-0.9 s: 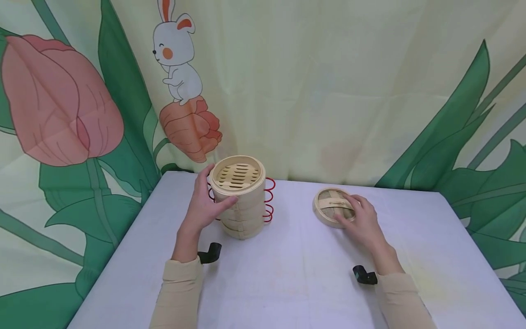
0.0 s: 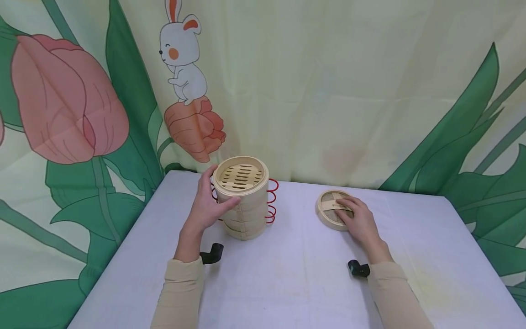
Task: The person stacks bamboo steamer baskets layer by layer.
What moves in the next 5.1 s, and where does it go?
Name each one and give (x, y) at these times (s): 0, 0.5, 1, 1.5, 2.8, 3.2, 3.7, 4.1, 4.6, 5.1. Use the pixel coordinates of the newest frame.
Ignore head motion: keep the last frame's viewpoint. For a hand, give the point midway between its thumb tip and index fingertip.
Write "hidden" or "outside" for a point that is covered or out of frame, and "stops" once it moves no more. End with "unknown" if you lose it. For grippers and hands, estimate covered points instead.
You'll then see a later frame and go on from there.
round bamboo steamer lid: (338, 208) (337, 208) (338, 207) (340, 199) (325, 178) (317, 172) (304, 165) (293, 162) (276, 161) (261, 163)
right hand: (341, 206) (341, 206) (342, 204) (343, 197) (330, 175) (322, 169) (308, 161) (296, 157) (278, 157) (262, 159)

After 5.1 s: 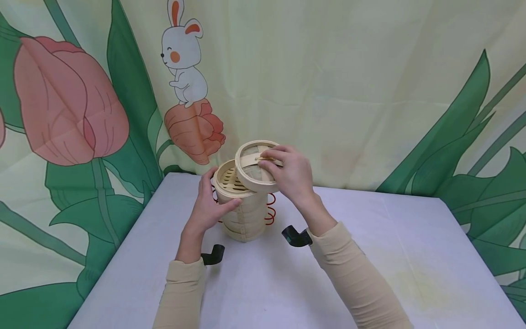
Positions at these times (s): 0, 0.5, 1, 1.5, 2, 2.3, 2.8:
round bamboo steamer lid: (261, 164) (247, 168) (238, 170) stops
right hand: (263, 160) (249, 163) (238, 164) (236, 165) (238, 165) (241, 163) (261, 160)

